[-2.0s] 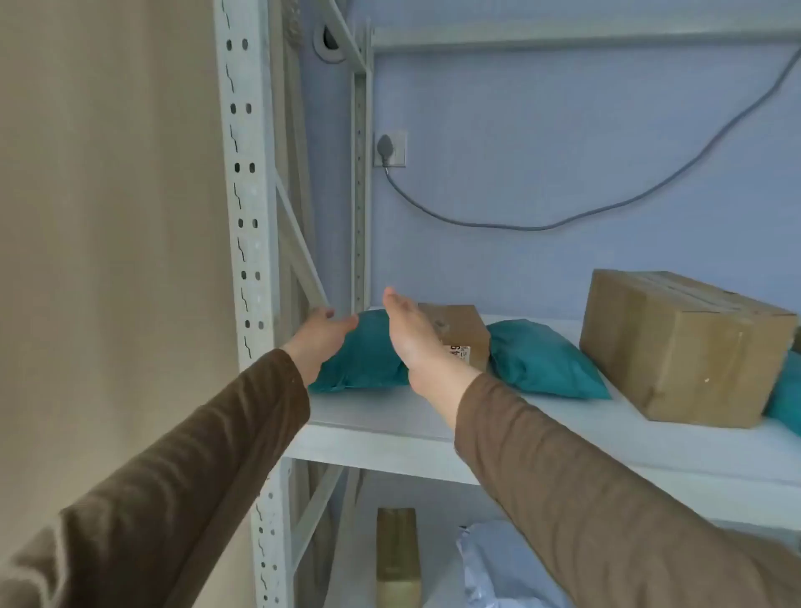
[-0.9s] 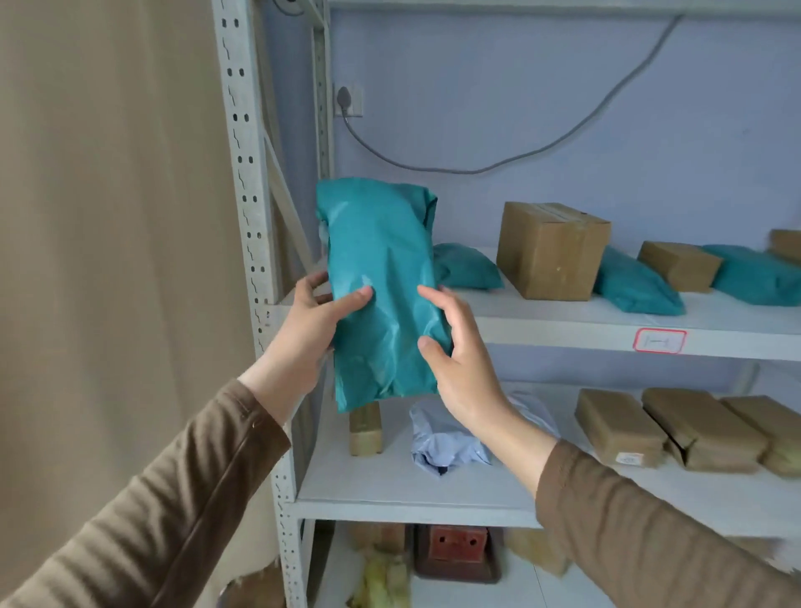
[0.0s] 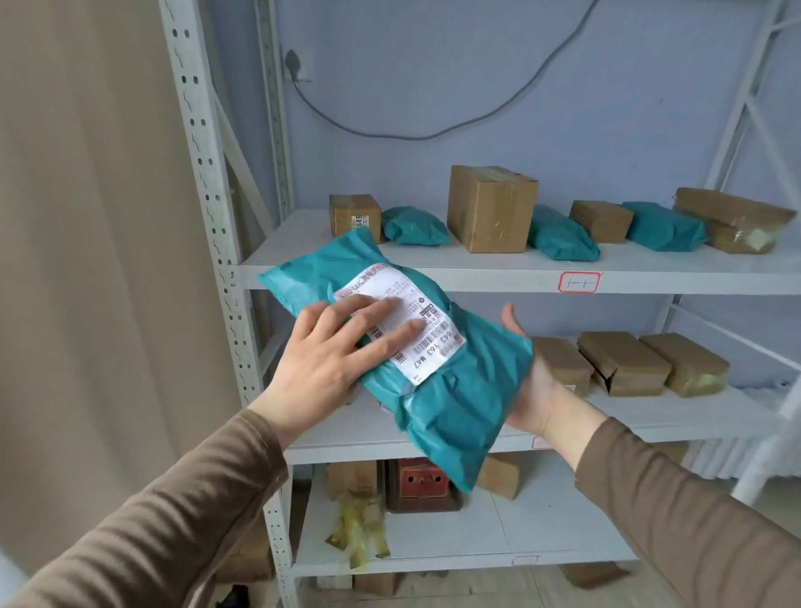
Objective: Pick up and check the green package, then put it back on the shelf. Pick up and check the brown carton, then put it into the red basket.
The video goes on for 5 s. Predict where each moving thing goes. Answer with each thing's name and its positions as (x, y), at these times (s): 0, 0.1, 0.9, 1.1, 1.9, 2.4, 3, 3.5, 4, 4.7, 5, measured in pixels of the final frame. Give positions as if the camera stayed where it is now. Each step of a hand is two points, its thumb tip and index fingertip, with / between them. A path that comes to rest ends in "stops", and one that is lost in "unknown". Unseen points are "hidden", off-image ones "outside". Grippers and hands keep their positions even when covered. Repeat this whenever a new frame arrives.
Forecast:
teal mailer bag with white label: (407, 351) (407, 359) (343, 228) (303, 205) (301, 225) (290, 227) stops
small brown carton with marked label: (355, 217) (355, 217) (355, 217) (355, 217) (355, 217) (356, 219) (380, 170) (410, 269) (420, 278) (432, 296) (435, 325)
left hand: (379, 347)/(408, 312) (376, 351)/(403, 321) (328, 270)/(305, 246) (289, 238)/(272, 221) (282, 218)/(275, 202) (350, 200)/(346, 211) (356, 193)/(351, 183) (391, 282)/(392, 279) (427, 338)/(387, 251) (372, 326)/(354, 260) (389, 283)/(378, 277)
right hand: (501, 301)/(438, 330) (481, 304)/(428, 338) (362, 247)/(377, 250) (334, 228)/(331, 215) (345, 218)/(339, 215) (366, 206)/(363, 212) (407, 193)/(412, 187) (472, 280)/(477, 268) (516, 269)/(486, 286) (469, 315)/(470, 283) (476, 319)/(463, 297)

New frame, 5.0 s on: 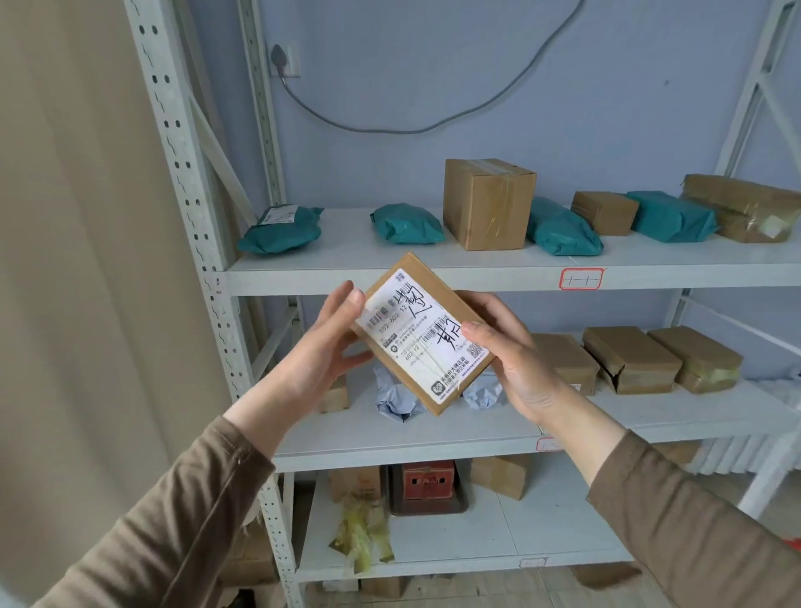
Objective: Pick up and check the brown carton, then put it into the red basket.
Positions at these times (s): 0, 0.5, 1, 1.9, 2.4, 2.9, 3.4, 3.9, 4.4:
small brown carton with marked label: (423, 332) (536, 328) (683, 378) outside outside outside outside outside outside
left hand: (367, 292)/(360, 283) (530, 371)/(504, 315) (685, 409)/(637, 372) outside outside outside outside outside outside
right hand: (464, 327)/(452, 303) (569, 337)/(565, 326) (719, 399)/(720, 388) outside outside outside outside outside outside

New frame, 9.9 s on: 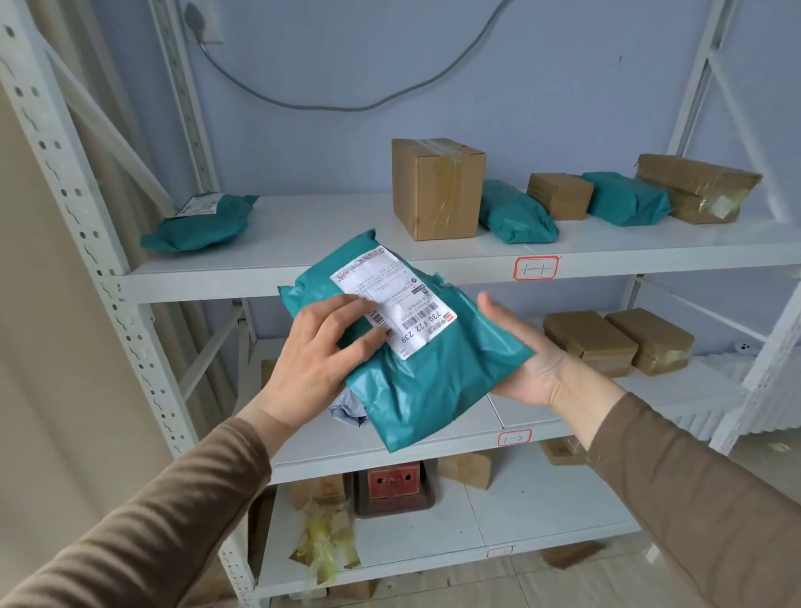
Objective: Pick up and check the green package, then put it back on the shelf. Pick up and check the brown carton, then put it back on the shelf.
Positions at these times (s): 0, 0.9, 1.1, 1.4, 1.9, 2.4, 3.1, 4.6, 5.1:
plump teal mailer bag: (407, 338) (343, 221) (335, 213) (323, 217) (313, 215) (306, 213) stops
large brown taped carton: (438, 188) (438, 188) (438, 188) (438, 188) (438, 188) (435, 191) (461, 164) (482, 205) (517, 167)
left hand: (373, 341)/(375, 320) (318, 235)/(316, 218) (310, 225)/(312, 213) (302, 219)/(303, 211) (293, 202)/(275, 188) (405, 137)/(390, 139) (472, 166)/(455, 135) (474, 254)/(490, 232) (510, 202)/(490, 182)
right hand: (466, 300)/(427, 315) (369, 229)/(366, 218) (366, 227)/(361, 216) (357, 231)/(358, 212) (344, 211)/(351, 191) (444, 142)/(450, 115) (520, 165)/(509, 178) (594, 261)/(623, 202) (570, 211)/(568, 209)

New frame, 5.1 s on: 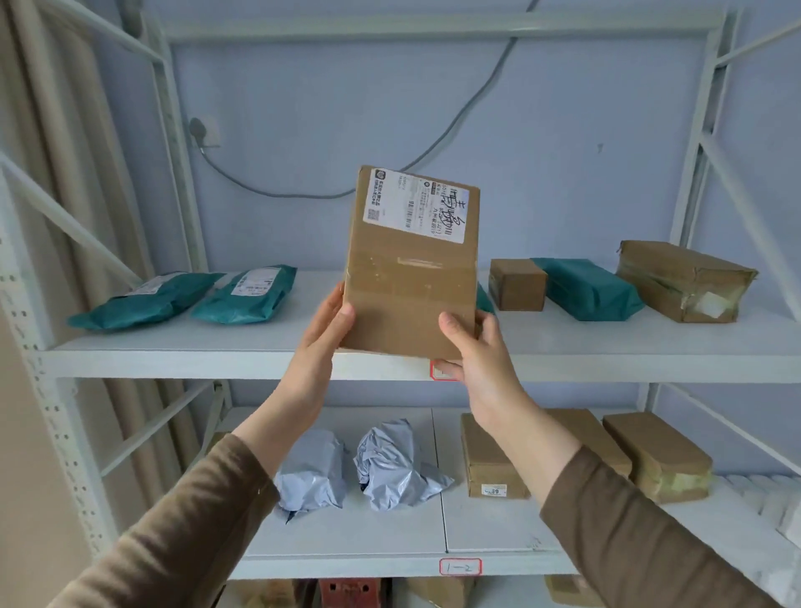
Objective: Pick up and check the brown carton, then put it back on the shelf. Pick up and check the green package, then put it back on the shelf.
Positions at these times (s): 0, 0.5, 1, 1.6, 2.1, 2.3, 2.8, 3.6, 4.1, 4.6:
large brown taped carton: (412, 263) (352, 265) (358, 283) stops
long teal mailer bag: (484, 300) (484, 300) (484, 300) (457, 302) (455, 297) (468, 285) (511, 286) (554, 310) (556, 324) (490, 326)
left hand: (356, 307)/(355, 283) (328, 253)/(326, 264) (330, 251)/(311, 251) (454, 275)/(428, 262) (443, 295)/(440, 283) (455, 291)/(450, 277) (489, 292)/(516, 293) (510, 308)/(541, 320) (565, 353)/(533, 312) (497, 306)/(470, 305)
right hand: (438, 317)/(451, 312) (381, 254)/(388, 260) (395, 253)/(400, 268) (480, 289)/(485, 288) (468, 298)/(474, 280) (488, 297)/(496, 263) (528, 323)/(528, 268) (624, 314)/(642, 272) (629, 340)/(627, 294) (536, 359)/(542, 326)

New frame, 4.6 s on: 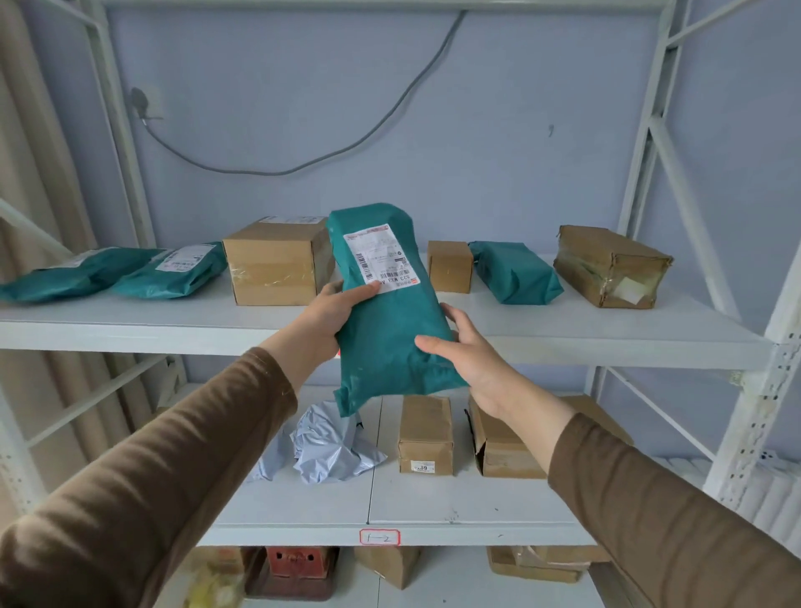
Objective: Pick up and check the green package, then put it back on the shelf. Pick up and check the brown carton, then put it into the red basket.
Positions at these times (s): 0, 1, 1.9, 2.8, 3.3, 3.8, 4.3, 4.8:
long teal mailer bag: (386, 305) (384, 282) (374, 280) stops
small oblong brown carton: (449, 266) (449, 266) (449, 265) (563, 315) (559, 377) (584, 399) (567, 435) (609, 419)
left hand: (384, 285)/(369, 284) (372, 270)/(354, 255) (442, 241)/(425, 251) (565, 334)/(549, 329) (556, 403)/(590, 398) (626, 434)/(582, 375) (550, 458)/(586, 432) (631, 445)/(591, 418)
right hand: (414, 338)/(434, 306) (418, 283)/(430, 281) (477, 248)/(479, 259) (617, 341)/(614, 330) (669, 430)/(658, 382) (691, 392)/(612, 393) (667, 422)/(619, 403) (696, 451)/(664, 418)

